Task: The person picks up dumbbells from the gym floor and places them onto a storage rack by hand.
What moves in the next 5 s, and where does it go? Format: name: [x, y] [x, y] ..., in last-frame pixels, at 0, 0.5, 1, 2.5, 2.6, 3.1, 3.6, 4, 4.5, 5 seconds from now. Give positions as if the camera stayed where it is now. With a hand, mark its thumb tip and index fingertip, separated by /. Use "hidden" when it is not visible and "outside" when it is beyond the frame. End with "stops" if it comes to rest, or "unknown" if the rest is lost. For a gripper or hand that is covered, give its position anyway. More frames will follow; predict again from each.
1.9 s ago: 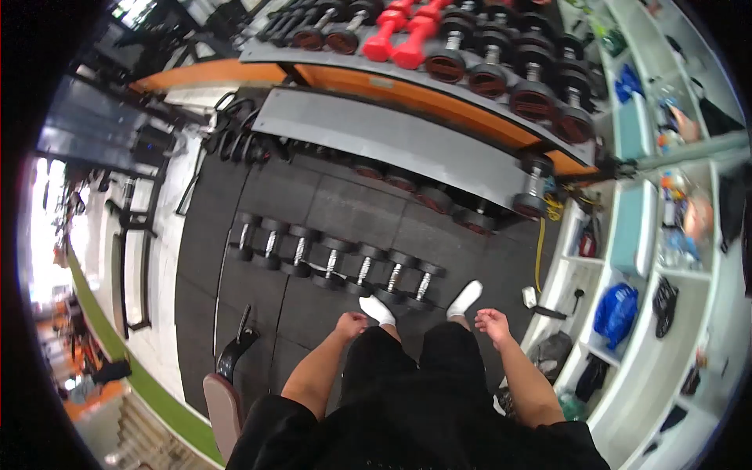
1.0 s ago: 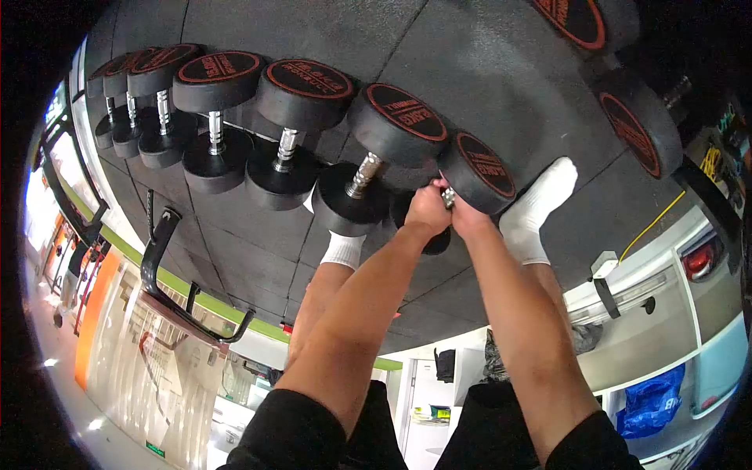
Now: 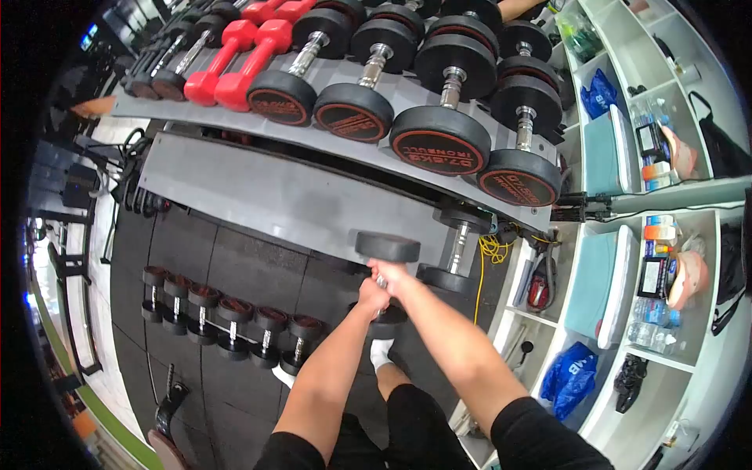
black dumbbell with chrome handle: [383, 281] [410, 234] stops
left hand: [388, 293]/[384, 292] [418, 243]/[413, 243] [413, 247]/[406, 236] [221, 464]/[223, 464] outside outside outside outside outside [206, 436]/[208, 433]
right hand: [367, 265]/[373, 267] [397, 217]/[404, 218] [395, 214]/[403, 216] outside outside outside outside outside outside outside

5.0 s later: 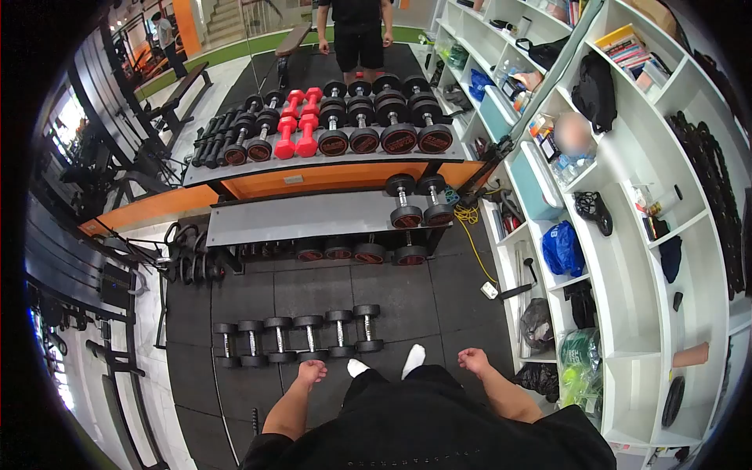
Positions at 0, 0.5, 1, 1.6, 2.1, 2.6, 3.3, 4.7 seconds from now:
black dumbbell with chrome handle: [368, 328] [368, 328] [368, 328] [368, 328] [368, 328] [368, 328] [370, 330] [366, 228]
left hand: [322, 365]/[324, 365] [327, 378]/[328, 379] [320, 362]/[320, 360] [290, 368]/[291, 367] [279, 362]/[281, 362] [323, 351]/[323, 350] [371, 332]/[367, 333] [367, 226]/[367, 228]
right hand: [462, 355]/[460, 355] [463, 348]/[460, 349] [451, 310]/[449, 312] [426, 336]/[424, 336] [414, 336]/[413, 336] [371, 299]/[371, 301] [363, 323]/[364, 323] [352, 219]/[356, 219]

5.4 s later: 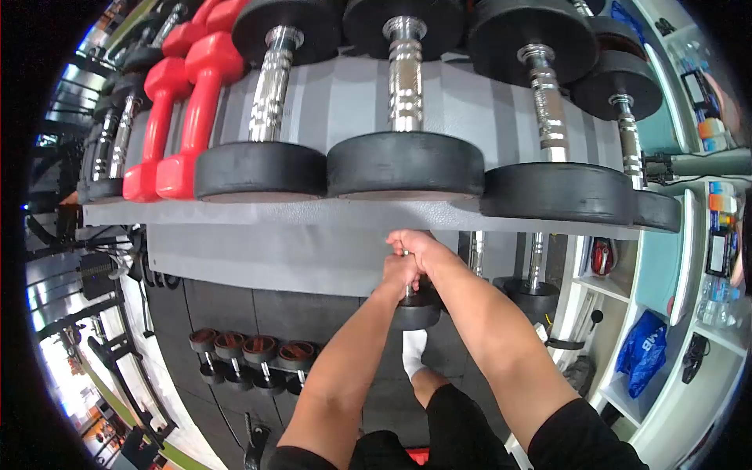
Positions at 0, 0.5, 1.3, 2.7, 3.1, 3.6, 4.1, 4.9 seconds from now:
black dumbbell with chrome handle: [411, 270] [404, 271] [402, 257] stops
left hand: [419, 257]/[416, 264] [391, 311]/[381, 296] outside outside outside outside stops
right hand: [388, 235]/[397, 243] [387, 238]/[398, 242] [489, 469]/[487, 467] outside outside outside stops

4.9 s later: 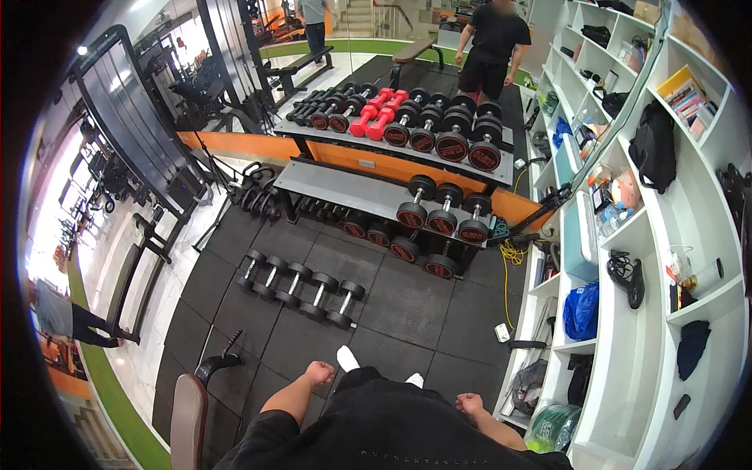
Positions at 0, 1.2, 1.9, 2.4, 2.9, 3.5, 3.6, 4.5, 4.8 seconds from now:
black dumbbell with chrome handle: [345, 303] [345, 303] [345, 303] [345, 303] [345, 303] [345, 303] [345, 303] [342, 289] [344, 260]
left hand: [332, 371]/[332, 372] [280, 335]/[281, 337] [278, 335]/[280, 338] [277, 287]/[278, 290] [267, 312]/[268, 317] [304, 280]/[307, 284] [312, 281]/[314, 284] [343, 292]/[342, 296] [346, 266]/[345, 269]
right hand: [459, 397]/[457, 398] [419, 353]/[418, 354] [404, 297]/[403, 299] [386, 249]/[385, 251] [349, 248]/[350, 252] [333, 280]/[336, 284] [334, 285]/[338, 289] [343, 286]/[342, 288] [345, 260]/[346, 261]

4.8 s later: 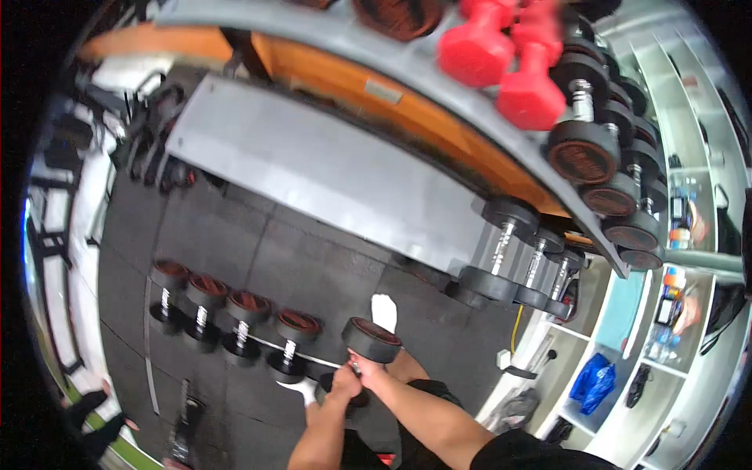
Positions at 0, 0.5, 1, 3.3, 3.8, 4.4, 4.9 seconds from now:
black dumbbell with chrome handle: [356, 369] [434, 258] [452, 232] hidden [461, 224] stops
left hand: [358, 373]/[353, 369] [440, 269]/[429, 261] [464, 233]/[450, 229] unknown
right hand: [348, 348]/[352, 351] [428, 229]/[435, 232] [445, 203]/[448, 206] unknown

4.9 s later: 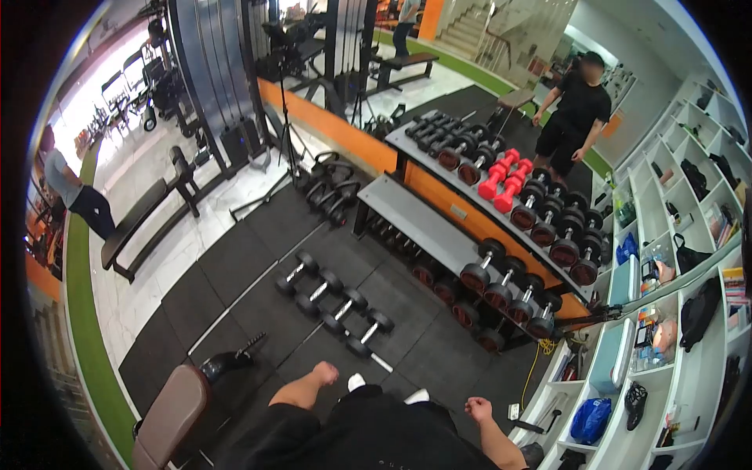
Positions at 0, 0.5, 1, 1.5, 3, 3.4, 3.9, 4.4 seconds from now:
left hand: [337, 374]/[337, 378] [339, 361]/[339, 363] [335, 346]/[334, 349] [316, 335]/[317, 337] [286, 331]/[286, 334] [294, 331]/[295, 333] stops
right hand: [471, 400]/[469, 401] [463, 377]/[461, 378] [455, 345]/[454, 347] [445, 355]/[443, 356] [426, 358]/[424, 360] [428, 366]/[427, 367] [426, 377]/[423, 378] [426, 376]/[424, 378]

